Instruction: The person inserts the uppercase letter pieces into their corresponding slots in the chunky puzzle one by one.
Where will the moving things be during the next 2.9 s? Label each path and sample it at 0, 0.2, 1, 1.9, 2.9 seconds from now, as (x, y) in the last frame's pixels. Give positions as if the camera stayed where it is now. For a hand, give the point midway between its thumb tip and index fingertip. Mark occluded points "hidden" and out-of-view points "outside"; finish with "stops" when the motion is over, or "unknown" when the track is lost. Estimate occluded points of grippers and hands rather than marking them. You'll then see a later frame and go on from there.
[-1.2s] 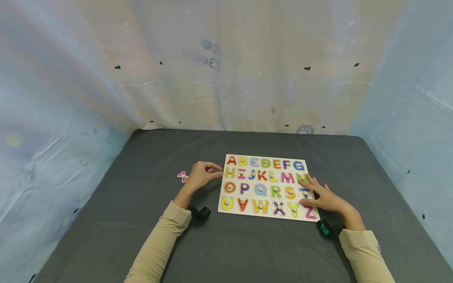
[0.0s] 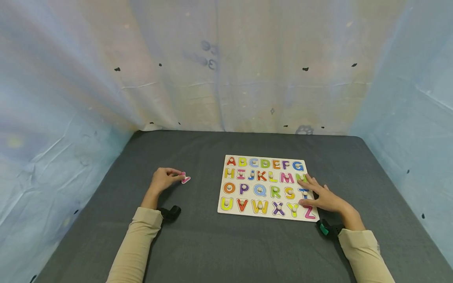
pink letter Z puzzle piece: (185, 178) (185, 178) (196, 176) (242, 188) (289, 206)
left hand: (179, 176) (179, 177) (191, 176) (239, 187) (286, 208)

